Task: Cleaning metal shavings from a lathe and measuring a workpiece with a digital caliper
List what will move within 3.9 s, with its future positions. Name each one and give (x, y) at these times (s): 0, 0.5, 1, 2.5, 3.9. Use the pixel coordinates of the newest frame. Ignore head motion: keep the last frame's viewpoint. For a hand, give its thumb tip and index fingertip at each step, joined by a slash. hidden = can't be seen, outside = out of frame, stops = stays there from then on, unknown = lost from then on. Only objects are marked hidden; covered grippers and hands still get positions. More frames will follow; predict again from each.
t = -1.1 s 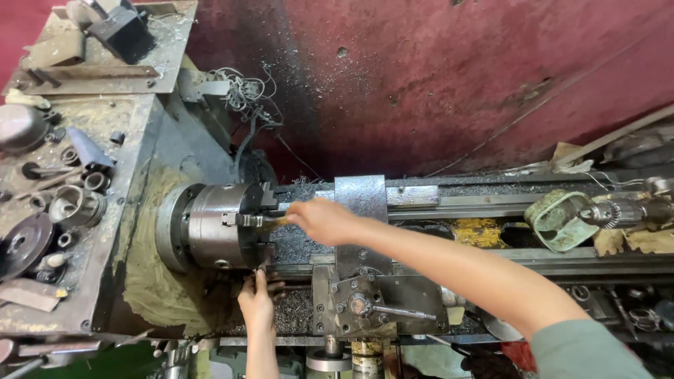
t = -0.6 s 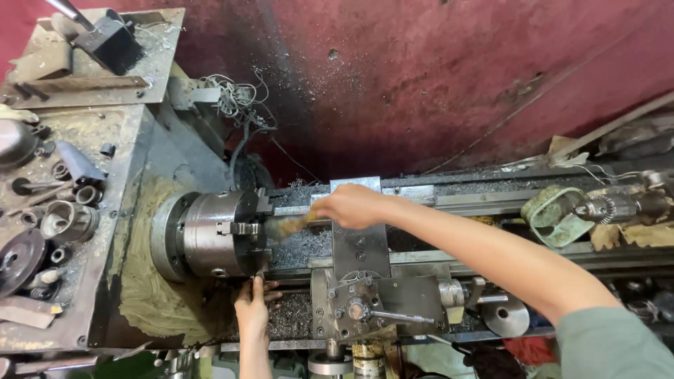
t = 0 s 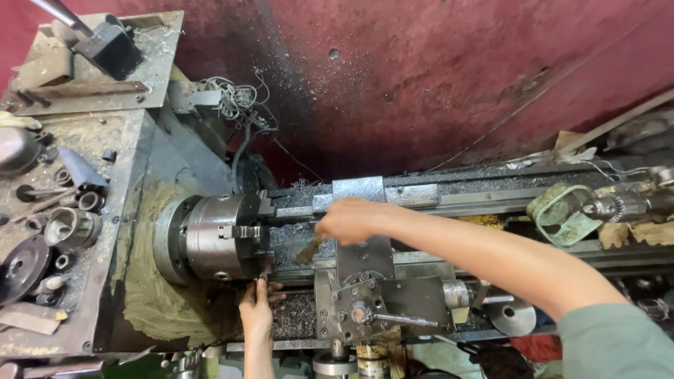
small wooden-handled brush: (311, 248) (281, 240) (284, 237) (286, 228) (315, 207)
left hand: (260, 281)/(269, 281) (261, 282)/(267, 282) (216, 224)/(197, 223) (276, 284)/(258, 283) (257, 285)/(245, 289)
right hand: (340, 231)/(327, 237) (302, 232)/(305, 234) (306, 230)/(302, 230) (309, 219)/(309, 223) (350, 205)/(341, 206)

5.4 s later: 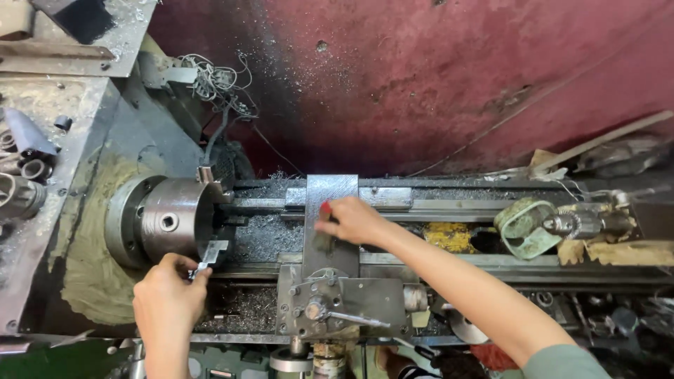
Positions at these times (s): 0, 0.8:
small wooden-handled brush: (324, 227) (326, 191)
right hand: (314, 226)/(330, 222) (315, 192)/(329, 191)

